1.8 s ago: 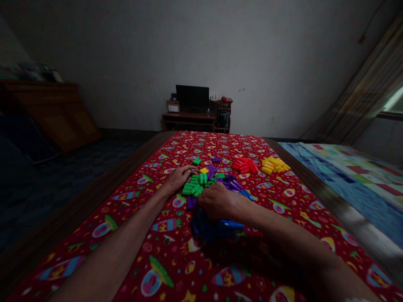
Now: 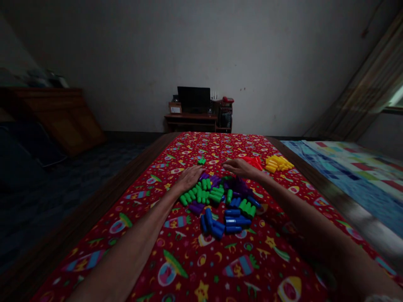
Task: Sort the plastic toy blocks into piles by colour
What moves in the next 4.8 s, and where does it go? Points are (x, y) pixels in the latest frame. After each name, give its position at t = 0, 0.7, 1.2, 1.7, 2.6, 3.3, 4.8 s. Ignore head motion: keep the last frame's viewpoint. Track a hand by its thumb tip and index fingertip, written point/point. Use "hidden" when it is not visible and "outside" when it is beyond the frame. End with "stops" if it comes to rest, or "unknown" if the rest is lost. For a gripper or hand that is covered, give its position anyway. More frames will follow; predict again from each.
purple toy block: (240, 165) (274, 175) (293, 180) (299, 186) (299, 186) (299, 186) hidden
purple toy block: (243, 187) (243, 187) (243, 187) (247, 191) (293, 177) (296, 180) hidden
purple toy block: hidden (241, 185) (241, 185) (241, 185) (241, 185) (247, 183) (280, 170)
purple toy block: hidden hidden (232, 186) (232, 186) (232, 186) (232, 186) (223, 183)
left hand: (202, 170)/(206, 171) (207, 174)/(208, 177) (207, 174)/(208, 175) (207, 173)/(207, 175) (206, 174)/(208, 174) (206, 174)/(208, 174) (227, 186)/(230, 178)
right hand: (221, 170)/(218, 172) (271, 181)/(266, 176) (292, 186)/(286, 181) (246, 193)/(241, 190) (294, 178)/(289, 175) (253, 187)/(245, 184) (277, 177)/(275, 172)

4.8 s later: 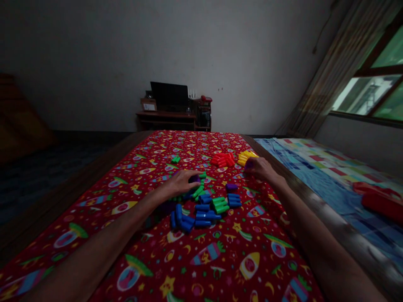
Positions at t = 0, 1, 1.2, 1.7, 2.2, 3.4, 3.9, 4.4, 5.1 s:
yellow toy block: hidden hidden hidden hidden hidden hidden (194, 183) (232, 161) (202, 176)
purple toy block: (232, 187) (232, 187) (232, 187) (228, 186) (252, 169) hidden hidden hidden hidden
purple toy block: hidden hidden hidden hidden (171, 171) (189, 176) (204, 177) (241, 159) (214, 176)
left hand: (200, 183)/(203, 174) (184, 161)/(186, 156) (171, 166)/(174, 159) (176, 172)/(179, 169) (181, 174)/(180, 169) (192, 182)/(194, 171) (206, 176)/(205, 161) (210, 173)/(208, 169) (211, 177)/(200, 184)
right hand: (247, 171)/(245, 166) (238, 168)/(239, 169) (248, 174)/(248, 172) (233, 190)/(224, 186) (254, 171)/(250, 170) (263, 173)/(268, 176) (218, 175)/(212, 167) (242, 157)/(241, 155) (218, 172)/(214, 169)

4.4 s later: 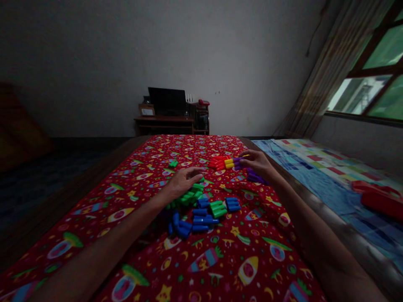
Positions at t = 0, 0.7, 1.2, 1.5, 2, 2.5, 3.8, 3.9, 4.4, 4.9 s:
yellow toy block: (229, 164) (200, 180) (186, 177) (181, 182) stops
purple toy block: (238, 162) (211, 180) (266, 164) (260, 169) hidden hidden hidden hidden hidden hidden
purple toy block: (184, 185) (184, 185) (184, 185) (184, 185) (184, 185) hidden (243, 155) (260, 158) (260, 169) hidden
left hand: (206, 176)/(205, 173) (208, 181)/(198, 188) (191, 178)/(186, 183) (184, 177)/(183, 178) (175, 184)/(177, 183) (170, 212)/(173, 194) (162, 203)/(169, 197) (169, 209)/(174, 199) (168, 207)/(167, 201) (168, 210)/(173, 200)
right hand: (238, 160)/(238, 158) (215, 175)/(211, 173) (267, 163)/(267, 164) (260, 166)/(266, 166) (227, 171)/(228, 176) (186, 191)/(180, 191) (241, 159)/(238, 154) (257, 161)/(256, 156) (265, 171)/(265, 170) (190, 205)/(185, 195)

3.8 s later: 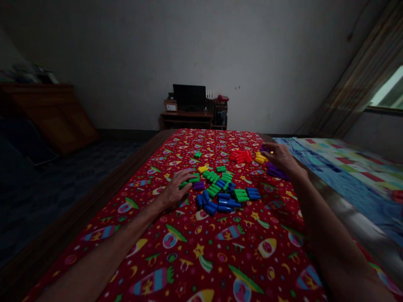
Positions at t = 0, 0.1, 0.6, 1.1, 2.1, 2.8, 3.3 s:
purple toy block: (264, 149) (281, 153) (280, 165) hidden hidden hidden hidden
purple toy block: (199, 186) (199, 186) (204, 185) (212, 185) (274, 165) hidden hidden
left hand: (191, 184)/(196, 181) (196, 190)/(199, 183) (195, 188)/(194, 184) (197, 190)/(200, 183) (189, 181)/(190, 173) (195, 149)/(194, 148) (220, 169)/(224, 172)
right hand: (262, 153)/(259, 148) (278, 156)/(277, 151) (285, 167)/(285, 166) (216, 187)/(211, 179) (271, 160)/(273, 162) (241, 165)/(234, 175) (240, 166)/(237, 178)

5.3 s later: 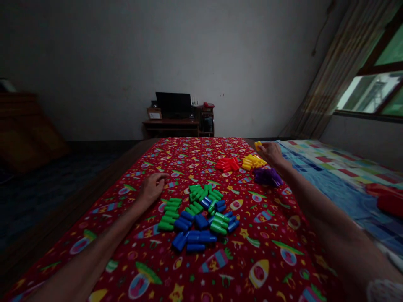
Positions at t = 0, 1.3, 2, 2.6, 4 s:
yellow toy block: (258, 145) (254, 160) hidden hidden hidden
small green toy block: hidden hidden (220, 182) (233, 182) (233, 182)
green toy block: hidden hidden (191, 193) (191, 193) (223, 173)
right hand: (258, 147)/(258, 151) (200, 201)/(196, 187) (224, 181)/(222, 182) (207, 199)/(203, 199) (221, 180)/(219, 178)

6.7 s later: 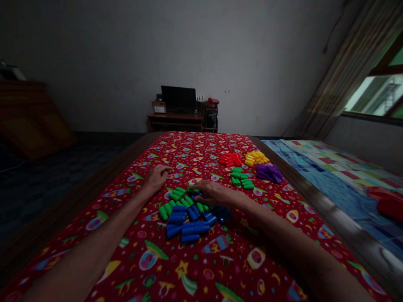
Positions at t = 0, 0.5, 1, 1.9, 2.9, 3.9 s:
green toy block: (203, 206) (203, 206) (203, 206) (203, 203) (246, 172) (245, 175)
green toy block: (193, 190) (194, 187) (236, 172) (237, 173) hidden hidden
right hand: (196, 196)/(190, 189) (195, 194)/(190, 185) (239, 172)/(233, 172) (206, 213)/(199, 201) (241, 168)/(248, 172) (190, 206)/(185, 208)

